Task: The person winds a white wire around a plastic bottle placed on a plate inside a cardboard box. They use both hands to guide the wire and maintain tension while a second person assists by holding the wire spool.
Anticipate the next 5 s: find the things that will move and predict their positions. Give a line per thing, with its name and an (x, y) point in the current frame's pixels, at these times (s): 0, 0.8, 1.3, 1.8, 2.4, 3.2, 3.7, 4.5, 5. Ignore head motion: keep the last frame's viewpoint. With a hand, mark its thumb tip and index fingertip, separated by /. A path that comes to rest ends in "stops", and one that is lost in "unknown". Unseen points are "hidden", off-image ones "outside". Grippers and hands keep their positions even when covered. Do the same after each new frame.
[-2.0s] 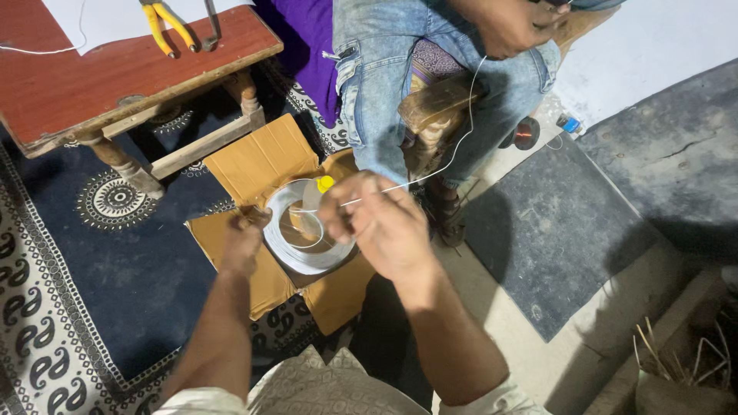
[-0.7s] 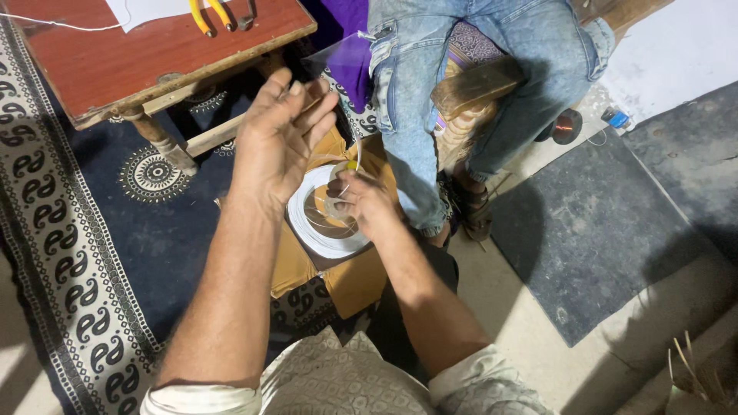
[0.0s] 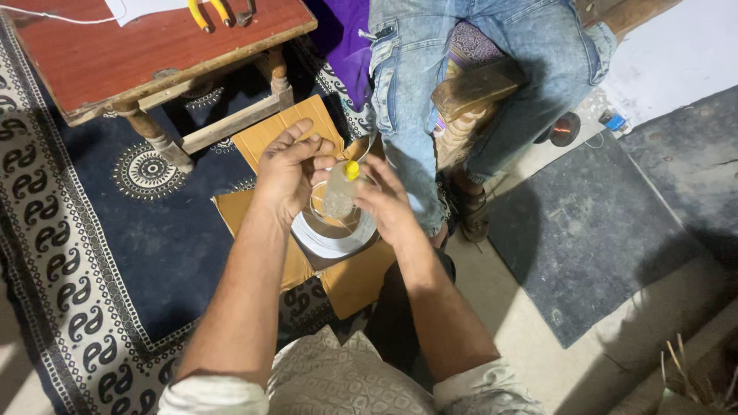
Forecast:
white wire: (360, 157) (397, 166) (381, 151) (373, 175) (370, 140) (379, 137) (366, 126) (444, 87) (354, 119)
left hand: (314, 139)/(315, 126) (287, 223)/(294, 220) (312, 213)/(322, 214) (291, 174)/(315, 173) (348, 121)/(360, 110) (322, 176)/(320, 167) (366, 171)/(369, 168) (440, 150)/(436, 84) (360, 199)/(365, 171)
right hand: (362, 185)/(370, 161) (373, 166)/(375, 166) (400, 116)/(387, 107) (399, 134)/(393, 122) (392, 166)/(395, 135) (430, 107)/(415, 96) (379, 113)/(376, 79) (360, 183)/(361, 175) (339, 209)/(333, 203)

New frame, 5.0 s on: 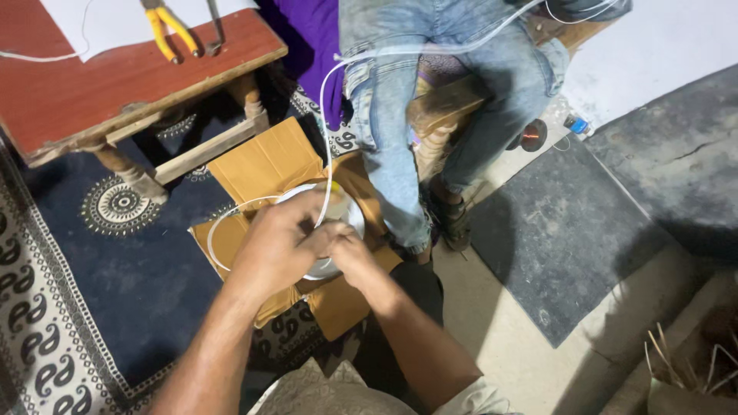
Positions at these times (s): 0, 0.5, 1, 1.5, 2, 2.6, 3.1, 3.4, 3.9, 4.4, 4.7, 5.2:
white wire: (326, 144) (329, 181) (312, 189) (317, 194) (250, 193) (279, 192) (296, 191) (298, 185) (293, 198) (274, 200) (267, 202) (288, 192)
left hand: (338, 227)/(341, 198) (327, 242)/(329, 218) (322, 256)/(324, 237) (312, 257)/(317, 241) (265, 233)/(266, 219) (283, 246)/(285, 232) (293, 249)/(293, 232) (296, 252)/(295, 235) (297, 253)/(293, 234) (287, 256)/(284, 241) stops
right hand: (320, 232)/(314, 226) (315, 242)/(305, 245) (319, 251)/(312, 255) (323, 257)/(316, 265) (318, 260)/(321, 268) (314, 266)/(317, 272) (313, 265)/(317, 270) (311, 269)/(310, 268) (314, 266)/(315, 269) stops

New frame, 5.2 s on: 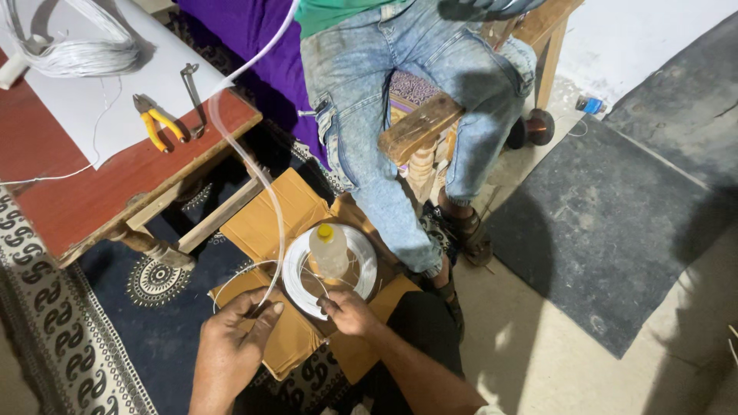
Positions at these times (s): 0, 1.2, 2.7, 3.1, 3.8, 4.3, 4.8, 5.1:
white wire: (281, 242) (327, 240) (318, 295) (266, 252) (345, 177) (323, 225) (322, 214) (321, 203)
left hand: (277, 309)/(276, 294) (280, 314)/(270, 292) (267, 233)/(279, 230) (224, 252)/(187, 237) (342, 193)/(320, 168) (299, 233)/(272, 231) (260, 204)/(279, 204) (276, 221)/(289, 228)
right hand: (321, 303)/(323, 307) (321, 295)/(320, 303) (321, 294)/(315, 256) (336, 251)/(342, 224) (311, 217)/(318, 191) (323, 194)/(314, 190) (324, 194)/(317, 188) (325, 193)/(319, 184)

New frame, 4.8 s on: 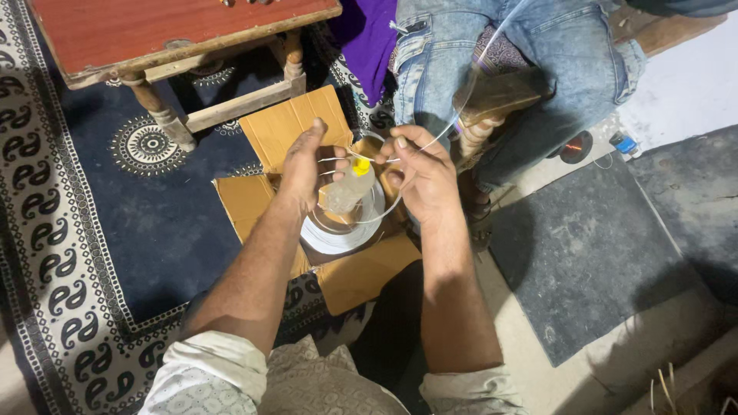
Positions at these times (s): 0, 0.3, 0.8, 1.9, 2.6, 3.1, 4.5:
white wire: (381, 161) (381, 149) (388, 133) (396, 191) (400, 166) (409, 162) (416, 145)
left hand: (317, 123)/(329, 131) (318, 147)/(324, 160) (313, 180)/(315, 188) (315, 196)/(315, 199) (314, 200)/(314, 200) (399, 178)/(393, 144) (360, 167)/(367, 164)
right hand: (404, 142)/(398, 133) (406, 142)/(402, 129) (412, 133)/(408, 121) (405, 124)/(405, 120) (426, 125)/(425, 118) (408, 137)/(403, 129) (610, 57)/(615, 48)

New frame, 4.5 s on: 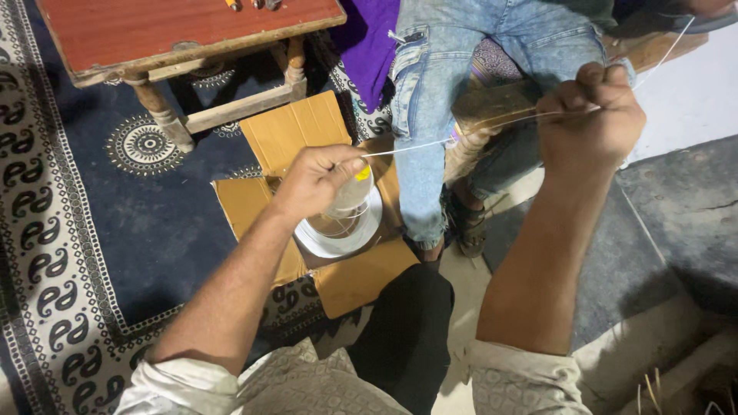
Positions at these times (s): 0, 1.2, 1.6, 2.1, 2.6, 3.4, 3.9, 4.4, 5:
white wire: (421, 146) (411, 169) (418, 154) (402, 102) (393, 170) (450, 144) (466, 159) (427, 111) (386, 179)
left hand: (365, 166)/(371, 164) (350, 175)/(346, 178) (376, 170)/(394, 146) (389, 120)/(393, 122) (505, 106)/(493, 92) (449, 170)/(461, 130) (429, 179)/(442, 175) (422, 132)/(428, 92) (511, 148)/(515, 85)
right hand: (610, 68)/(616, 59) (481, 151)/(456, 167) (475, 143)/(468, 142) (441, 138)/(447, 115) (384, 180)/(378, 180) (458, 139)/(447, 133) (500, 115)/(490, 115) (381, 181)/(386, 152) (363, 181)/(365, 159)

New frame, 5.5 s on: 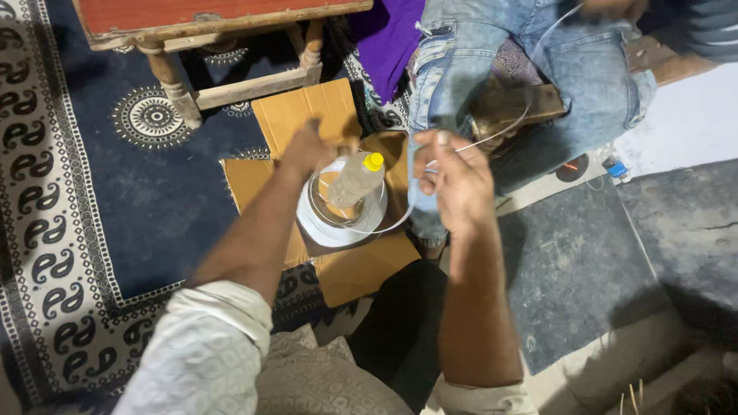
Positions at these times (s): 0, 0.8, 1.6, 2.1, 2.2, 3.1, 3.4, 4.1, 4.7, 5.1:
white wire: (413, 196) (427, 132) (457, 186) (404, 132) (429, 99) (388, 171) (437, 165) (373, 193) (424, 187) (395, 198)
left hand: (358, 150)/(321, 117) (439, 64)/(448, 56) (361, 112)/(336, 94) (375, 116)/(380, 115) (394, 100)/(401, 98) (331, 104)/(346, 116) (363, 164)/(362, 160) (363, 154)/(375, 146) (363, 161)/(368, 158) (360, 157)/(376, 152)
right hand: (439, 139)/(422, 142) (413, 162)/(488, 97) (592, 109)/(607, 125) (513, 157)/(520, 135) (476, 167)/(486, 143) (406, 197)/(406, 183) (464, 177)/(472, 164) (397, 208)/(392, 195) (452, 187)/(459, 150) (420, 202)/(422, 154)

